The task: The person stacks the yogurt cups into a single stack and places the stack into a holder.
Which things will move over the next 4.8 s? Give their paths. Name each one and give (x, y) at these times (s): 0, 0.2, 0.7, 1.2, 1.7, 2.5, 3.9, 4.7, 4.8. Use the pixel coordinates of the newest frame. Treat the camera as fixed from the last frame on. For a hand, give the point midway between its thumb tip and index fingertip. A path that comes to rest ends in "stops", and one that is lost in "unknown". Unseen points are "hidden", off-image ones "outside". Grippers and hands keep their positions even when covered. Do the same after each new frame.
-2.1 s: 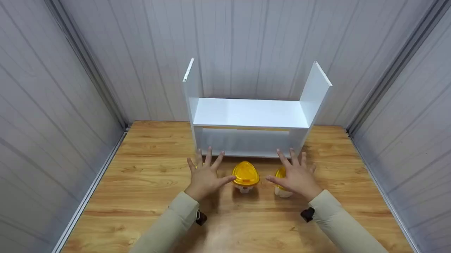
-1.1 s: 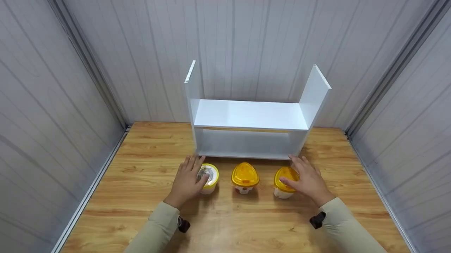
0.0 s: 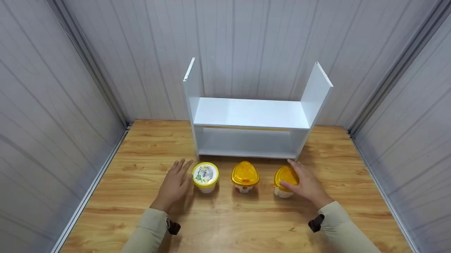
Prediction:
right hand: (281, 170) (282, 172) (284, 173) (286, 174) (288, 175) (289, 176) (289, 177) (288, 175) (287, 173)

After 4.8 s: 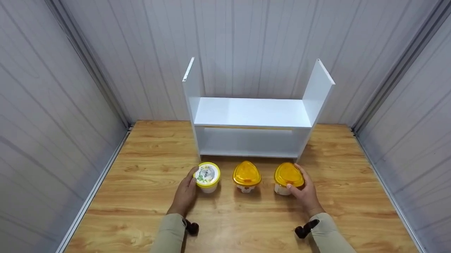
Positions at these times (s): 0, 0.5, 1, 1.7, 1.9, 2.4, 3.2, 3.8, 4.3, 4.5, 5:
yogurt cup with yellow triangular lid: (288, 179) (285, 170) (283, 164) (278, 157) (277, 155) (273, 152) (263, 150) (255, 150) (249, 150) (247, 151) (241, 151)
right hand: (289, 173) (287, 165) (284, 158) (279, 150) (277, 149) (273, 146) (263, 143) (255, 142) (249, 143) (246, 143) (240, 144)

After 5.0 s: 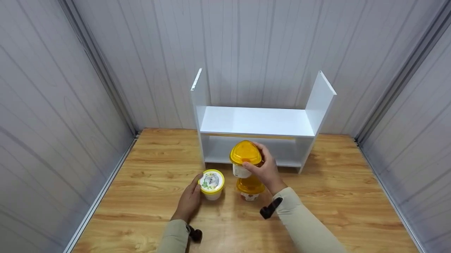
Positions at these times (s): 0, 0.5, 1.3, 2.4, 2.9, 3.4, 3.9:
yogurt cup with yellow triangular lid: (245, 158) (239, 161) (231, 164) (220, 167) (216, 170) (213, 170) (211, 171)
right hand: (245, 151) (239, 153) (231, 157) (220, 160) (216, 162) (212, 164) (210, 164)

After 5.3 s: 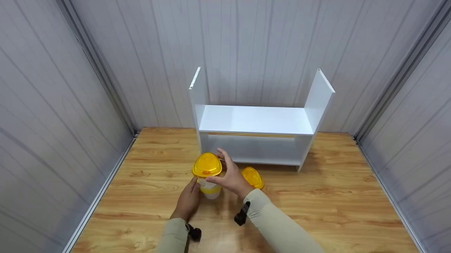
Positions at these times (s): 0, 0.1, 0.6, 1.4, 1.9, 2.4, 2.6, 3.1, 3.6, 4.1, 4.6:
right hand: (209, 161) (210, 161) (209, 162) (211, 161) (220, 156) (234, 153) (239, 154) (249, 162) (254, 168) (255, 174) (253, 177)

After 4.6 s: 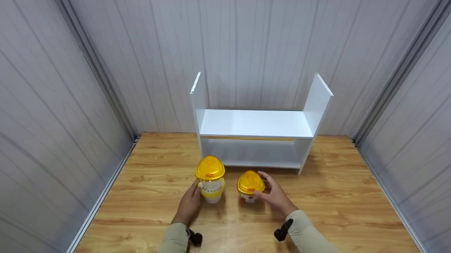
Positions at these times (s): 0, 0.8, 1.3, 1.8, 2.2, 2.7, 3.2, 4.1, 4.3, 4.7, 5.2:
strawberry-print yogurt cup with yellow triangular lid: (250, 186) (251, 186) (251, 186) (251, 186) (252, 184) (251, 182) (252, 180) (253, 174) (253, 172) stops
right hand: (254, 181) (252, 181) (252, 182) (252, 181) (252, 179) (252, 177) (252, 175) (254, 169) (254, 167) stops

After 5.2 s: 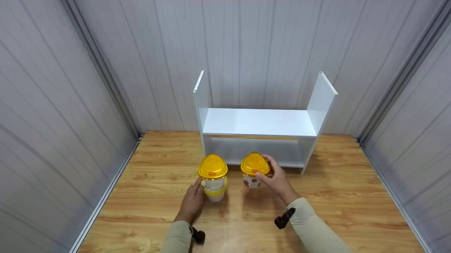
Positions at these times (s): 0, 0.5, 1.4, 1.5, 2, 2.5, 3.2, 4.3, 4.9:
strawberry-print yogurt cup with yellow triangular lid: (254, 169) (254, 168) (252, 165) (252, 164) (251, 164) (251, 163) (250, 161) (247, 157) (246, 156)
right hand: (257, 163) (257, 161) (254, 158) (254, 158) (254, 157) (253, 156) (253, 154) (249, 151) (247, 149)

